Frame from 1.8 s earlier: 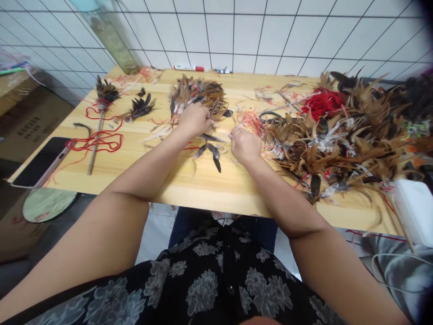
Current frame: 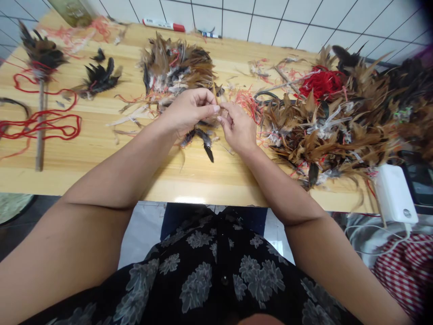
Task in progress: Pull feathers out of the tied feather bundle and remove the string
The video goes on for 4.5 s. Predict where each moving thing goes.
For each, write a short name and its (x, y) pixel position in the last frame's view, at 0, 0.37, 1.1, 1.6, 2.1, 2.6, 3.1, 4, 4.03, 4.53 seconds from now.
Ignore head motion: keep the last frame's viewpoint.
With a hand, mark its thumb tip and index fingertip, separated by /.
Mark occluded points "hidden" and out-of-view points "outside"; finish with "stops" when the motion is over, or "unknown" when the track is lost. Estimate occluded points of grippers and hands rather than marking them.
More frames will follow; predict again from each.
small bunch of brown feathers: (219, 105) (226, 109) (230, 109) (229, 110) (223, 114) (220, 116) (218, 113) (218, 116) (218, 116) (227, 100)
left hand: (225, 111)/(213, 109) (224, 118)/(220, 110) (229, 121)/(223, 120) (230, 122)/(219, 119) (213, 114)/(211, 112) (213, 112)/(211, 117) (212, 112)/(212, 116) (210, 114)/(211, 119) (210, 115)/(211, 119) (214, 101)/(209, 97)
right hand: (215, 116)/(215, 108) (221, 102)/(224, 117) (229, 94)/(227, 112) (226, 97)/(228, 115) (220, 110)/(225, 117) (212, 114)/(219, 122) (213, 112)/(218, 111) (211, 123)/(216, 122) (210, 124)/(216, 123) (214, 106)/(227, 121)

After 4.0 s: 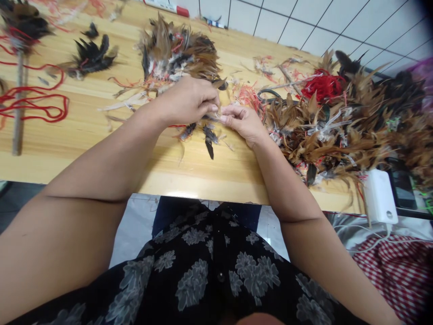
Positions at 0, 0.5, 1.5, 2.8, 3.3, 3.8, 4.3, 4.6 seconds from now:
small bunch of brown feathers: (221, 110) (231, 94) (228, 110) hidden (236, 99) (234, 100) (244, 95) (250, 92)
left hand: (212, 108)/(213, 113) (218, 94)/(213, 90) (228, 117)/(221, 111) (229, 116)/(231, 117) (218, 106)/(221, 109) (217, 107)/(223, 104) (213, 117)/(218, 114) (226, 107)/(234, 103)
right hand: (213, 118)/(217, 117) (218, 99)/(229, 116) (217, 119)/(220, 123) unknown

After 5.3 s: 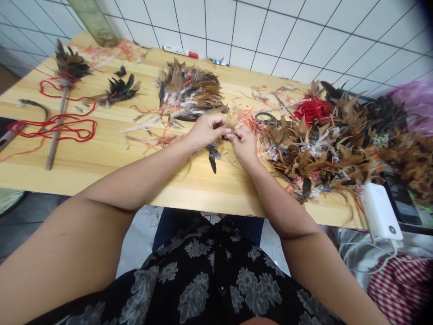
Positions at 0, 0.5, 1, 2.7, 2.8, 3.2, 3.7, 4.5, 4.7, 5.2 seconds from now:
small bunch of brown feathers: (231, 123) (228, 111) (233, 99) (213, 104) (215, 102) (235, 95) (230, 96) (210, 96) (213, 101) (214, 101)
left hand: (231, 132)/(222, 134) (211, 108)/(209, 105) (192, 116)/(196, 118) unknown
right hand: (224, 135)/(228, 141) (217, 113)/(222, 125) (226, 97)/(223, 113) (204, 110)/(207, 120) (208, 108)/(210, 118) (230, 98)/(225, 111) (224, 98)/(223, 113) (205, 108)/(210, 120) (205, 110)/(212, 120) (207, 113)/(214, 121)

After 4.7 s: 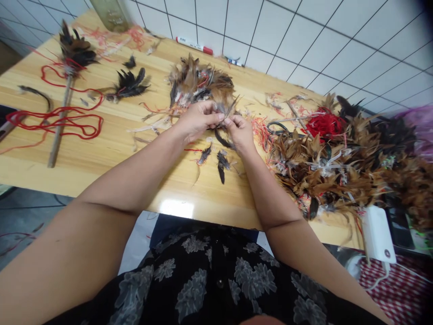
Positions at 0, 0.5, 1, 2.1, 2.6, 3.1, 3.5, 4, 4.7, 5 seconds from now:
small bunch of brown feathers: (227, 107) (227, 106) (231, 104) (226, 107) (223, 109) (220, 109) (221, 112) (220, 112) (225, 115) (220, 105)
left hand: (228, 121)/(218, 114) (226, 119)/(218, 116) (227, 121)/(219, 117) (206, 105)/(201, 98) (231, 123)/(218, 121) (229, 122)/(219, 118) (225, 128)/(219, 122) (221, 128)/(217, 122) (222, 132)/(218, 126) (229, 121)/(218, 118)
right hand: (217, 115)/(222, 125) (218, 117)/(224, 125) (225, 111)/(228, 122) (226, 119)/(227, 128) (219, 123)/(226, 132) (215, 125)/(214, 132) (216, 131)/(215, 139) (214, 121)/(217, 133) (218, 132)/(218, 139) (216, 124)/(217, 128)

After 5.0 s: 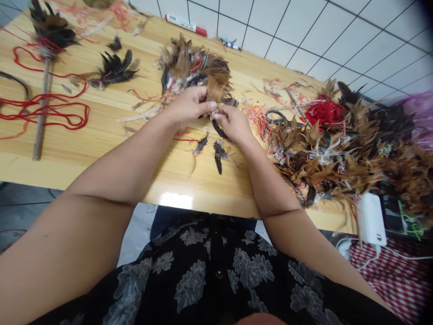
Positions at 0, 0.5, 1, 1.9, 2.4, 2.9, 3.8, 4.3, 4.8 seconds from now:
small bunch of brown feathers: (216, 92) (216, 91) (220, 95) (217, 94) (212, 89) (211, 88) (218, 95) (246, 84) (241, 89)
left hand: (226, 109)/(214, 106) (225, 102)/(218, 99) (229, 106)/(221, 105) (228, 106)/(221, 108) (225, 94)/(218, 101) (226, 96)/(218, 101) (231, 108)/(222, 105) (213, 116)/(215, 115) (213, 108)/(211, 109)
right hand: (212, 114)/(213, 118) (209, 106)/(212, 111) (207, 107)/(215, 120) (206, 105)/(219, 121) (207, 102)/(219, 112) (209, 97)/(219, 111) (205, 106)/(217, 117) (236, 88)/(237, 106) (233, 97)/(226, 108)

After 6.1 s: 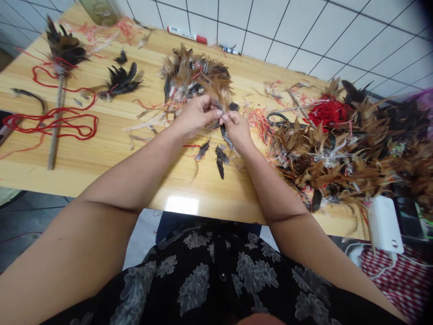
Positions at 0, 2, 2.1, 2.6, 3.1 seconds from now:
small bunch of brown feathers: (221, 96) (251, 85) (249, 86) (241, 86) (223, 93)
left hand: (228, 113)/(218, 111) (204, 114)/(214, 115) (205, 112)/(216, 109) (215, 103)/(209, 105) (220, 105)/(212, 107)
right hand: (214, 111)/(218, 124) (245, 101)/(235, 113) (245, 100)/(237, 112) (234, 101)/(230, 114) (217, 109)/(219, 119)

